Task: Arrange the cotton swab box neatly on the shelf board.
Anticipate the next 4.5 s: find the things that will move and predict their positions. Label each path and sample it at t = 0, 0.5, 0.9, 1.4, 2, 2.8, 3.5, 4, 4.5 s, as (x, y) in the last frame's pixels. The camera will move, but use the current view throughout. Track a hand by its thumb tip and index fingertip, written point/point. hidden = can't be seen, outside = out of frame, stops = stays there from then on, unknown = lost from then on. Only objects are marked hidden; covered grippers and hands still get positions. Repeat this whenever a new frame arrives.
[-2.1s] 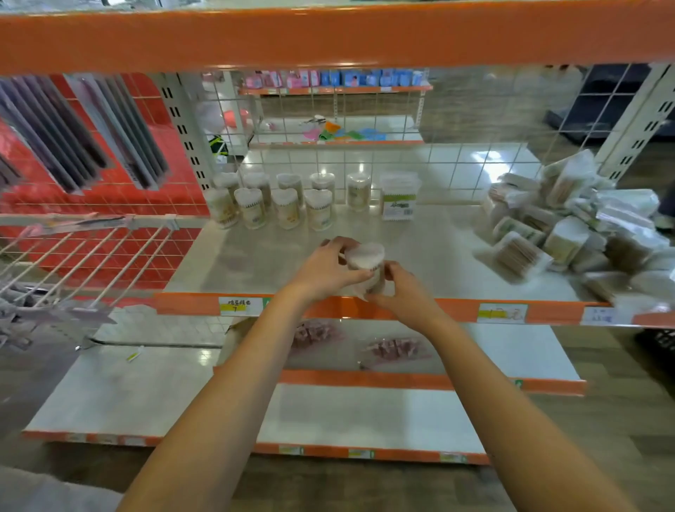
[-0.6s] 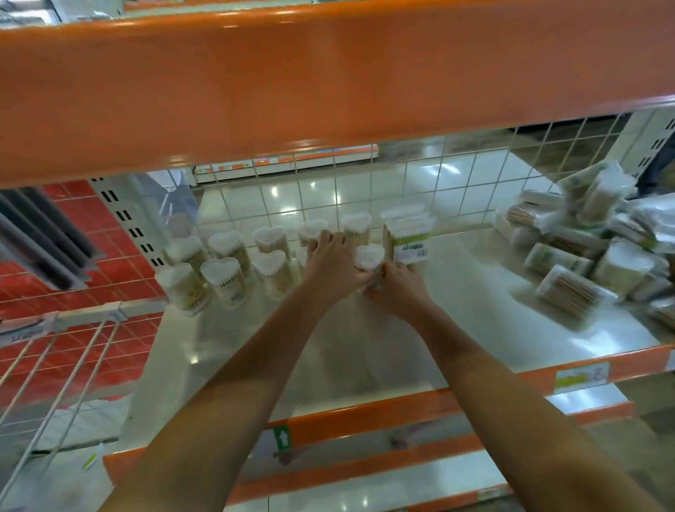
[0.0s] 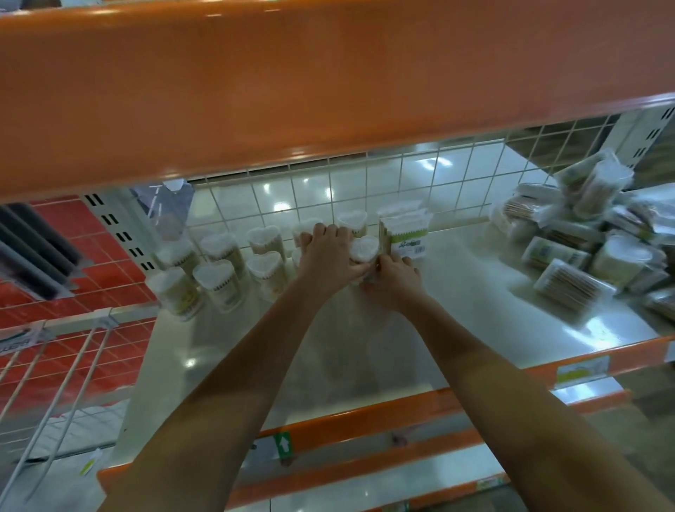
heart-shaped cotton swab box: (574, 288) (574, 288) (574, 288) (574, 288) (555, 285) (547, 266) (467, 290) (416, 295) (387, 296)
left hand: (373, 261)/(347, 233) (375, 266)/(346, 231) (385, 259)/(375, 230) (457, 276)/(460, 261) (537, 293)/(535, 276) (512, 280)/(504, 264) (450, 296)/(439, 274) (421, 302)/(399, 273) (397, 296)/(379, 266)
right hand: (362, 279)/(378, 263) (363, 282)/(378, 266) (396, 279)/(398, 258) (468, 281)/(472, 259) (564, 275)/(566, 261) (534, 277)/(559, 275) (465, 307)/(457, 290) (410, 316)/(402, 298) (389, 315)/(378, 293)

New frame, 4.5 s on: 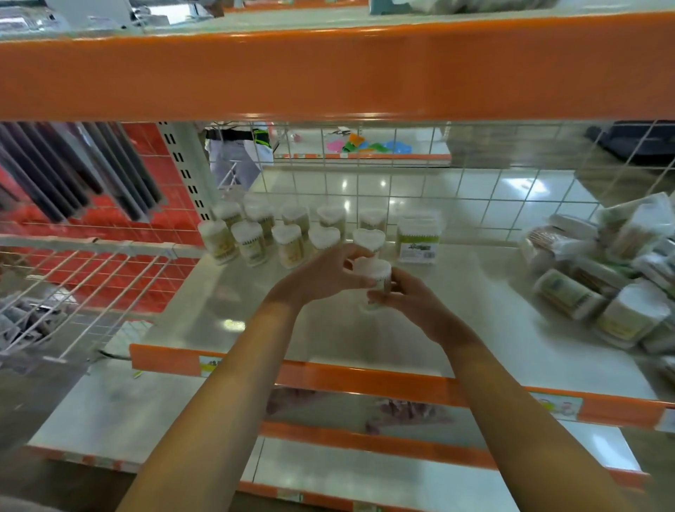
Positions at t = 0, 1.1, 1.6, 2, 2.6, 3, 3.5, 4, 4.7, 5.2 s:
heart-shaped cotton swab box: (632, 314) (632, 314) (632, 314) (632, 314) (632, 314) (625, 305) (622, 303) (565, 300) (445, 298) (382, 313)
left hand: (376, 280)/(373, 254) (380, 279)/(357, 257) (379, 279)/(359, 250) (412, 265)/(407, 243) (542, 295)/(540, 277) (582, 314)/(580, 296) (570, 316)/(566, 297) (567, 329)/(562, 281) (462, 318)/(452, 288) (397, 325)/(377, 280)
right hand: (368, 296)/(367, 278) (366, 297)/(381, 284) (371, 301)/(381, 278) (427, 290)/(433, 270) (551, 307)/(551, 290) (624, 299)/(628, 288) (610, 298)/(628, 283) (560, 295)/(570, 272) (454, 297)/(462, 278) (400, 334)/(396, 312)

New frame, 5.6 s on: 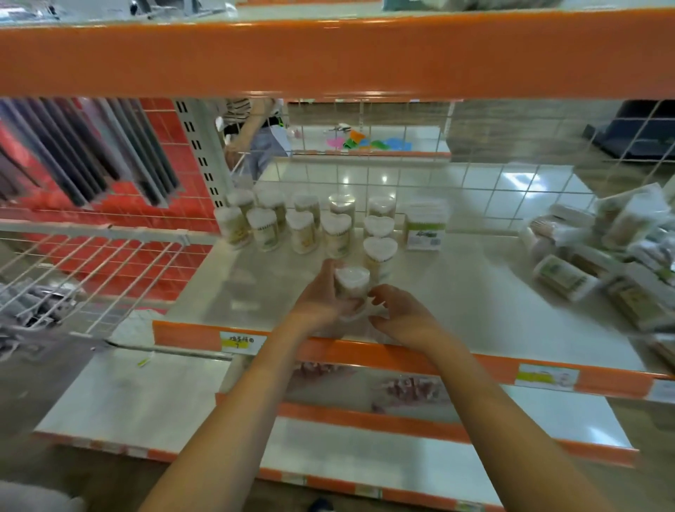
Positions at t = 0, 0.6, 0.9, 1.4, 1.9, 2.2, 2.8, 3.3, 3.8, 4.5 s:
heart-shaped cotton swab box: (352, 290) (328, 268) (331, 261) (335, 258) (335, 256) (332, 261) stops
left hand: (366, 298)/(345, 263) (340, 277)/(321, 246) (343, 271)/(326, 236) (347, 268)/(329, 236) (345, 273)/(328, 240) (330, 282)/(316, 252) (345, 298)/(339, 282) (465, 293)/(462, 272) (526, 295)/(520, 276) (627, 296)/(619, 284)
right hand: (369, 314)/(366, 293) (329, 289)/(343, 280) (332, 279)/(345, 280) (334, 279)/(348, 272) (336, 282)/(350, 272) (340, 287)/(352, 270) (380, 298)/(378, 287) (471, 298)/(470, 280) (545, 292)/(552, 275) outside

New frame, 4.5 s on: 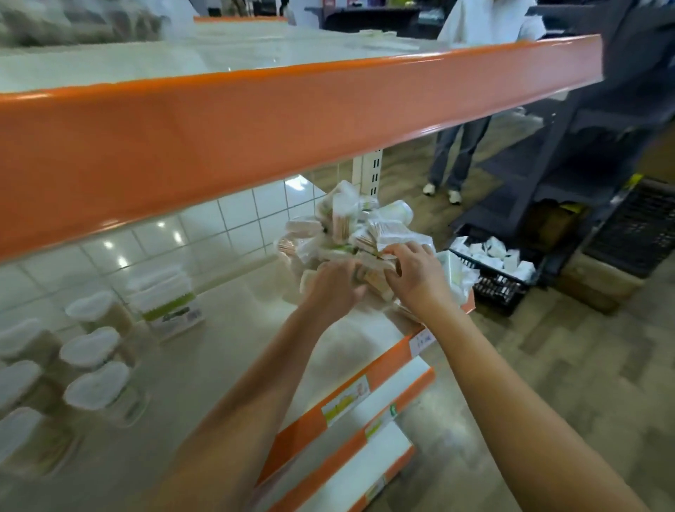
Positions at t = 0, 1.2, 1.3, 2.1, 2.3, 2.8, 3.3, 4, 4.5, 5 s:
green-label cotton swab bag: (401, 236) (389, 233) (390, 229) (392, 233) (370, 251) (285, 295) (231, 336) (186, 332) (174, 320) (176, 317)
left hand: (366, 285)/(359, 275) (387, 239)/(383, 221) (387, 233)/(385, 216) (393, 224)/(386, 218) (374, 237)/(363, 218) (279, 293)/(270, 277) (216, 326)/(210, 322) (173, 320)/(169, 311) (155, 300)/(158, 293) (199, 277)/(188, 260)
right hand: (388, 266)/(385, 246) (410, 232)/(404, 213) (411, 228)/(407, 210) (409, 256)/(403, 249) (389, 268)/(383, 262) (307, 314)/(304, 306) (265, 336)/(257, 316) (216, 336)/(216, 321) (203, 315)/(209, 314) (231, 286)/(230, 278)

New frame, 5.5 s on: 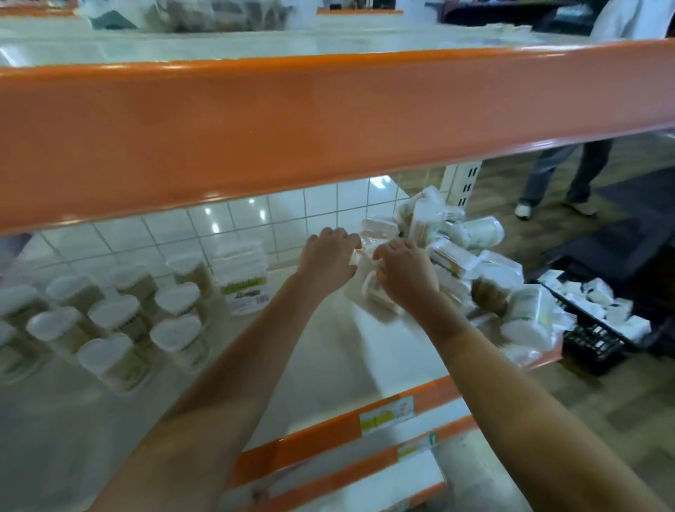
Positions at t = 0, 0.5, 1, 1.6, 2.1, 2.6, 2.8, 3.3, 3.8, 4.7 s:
green-label cotton swab bag: (366, 253) (385, 253) (384, 253) (376, 249) (364, 258) (363, 269) (356, 277) (316, 285) (305, 262) (302, 252)
left hand: (356, 260)/(357, 238) (374, 256)/(375, 232) (370, 250)/(374, 231) (364, 246)/(367, 234) (353, 254)/(351, 249) (355, 260)/(353, 246) (353, 270)/(351, 260) (313, 275)/(313, 265) (300, 246)/(294, 242) (284, 239)/(292, 228)
right hand: (380, 261)/(377, 254) (396, 254)/(395, 248) (399, 255)/(395, 251) (401, 254)/(394, 245) (377, 282)/(373, 279) (377, 288)/(370, 284) (370, 293)/(366, 290) (346, 296)/(341, 283) (330, 281)/(327, 269) (330, 274)/(322, 262)

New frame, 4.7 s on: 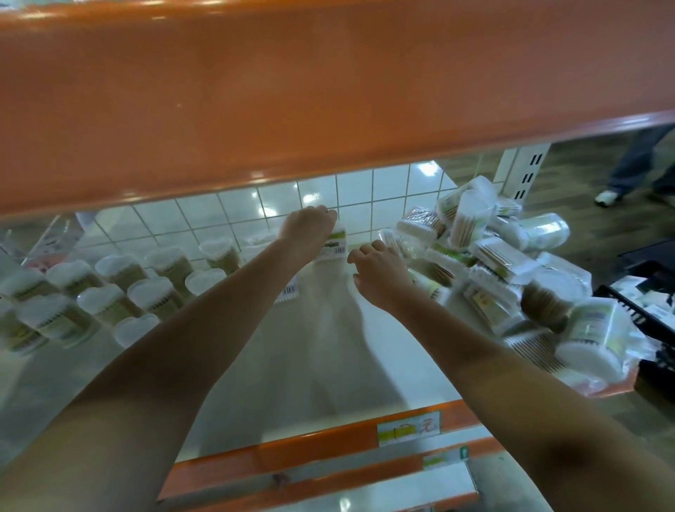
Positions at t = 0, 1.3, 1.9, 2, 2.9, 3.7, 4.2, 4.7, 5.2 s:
heart-shaped cotton swab box: (428, 286) (411, 299) (348, 333) (323, 353) outside outside outside outside outside
left hand: (313, 229)/(323, 218) (355, 311)/(353, 299) (280, 351)/(275, 339) (258, 367)/(254, 353) outside outside outside outside outside
right hand: (359, 268)/(351, 255) (398, 311)/(407, 281) (330, 331)/(339, 300) (307, 346)/(318, 313) outside outside outside outside outside

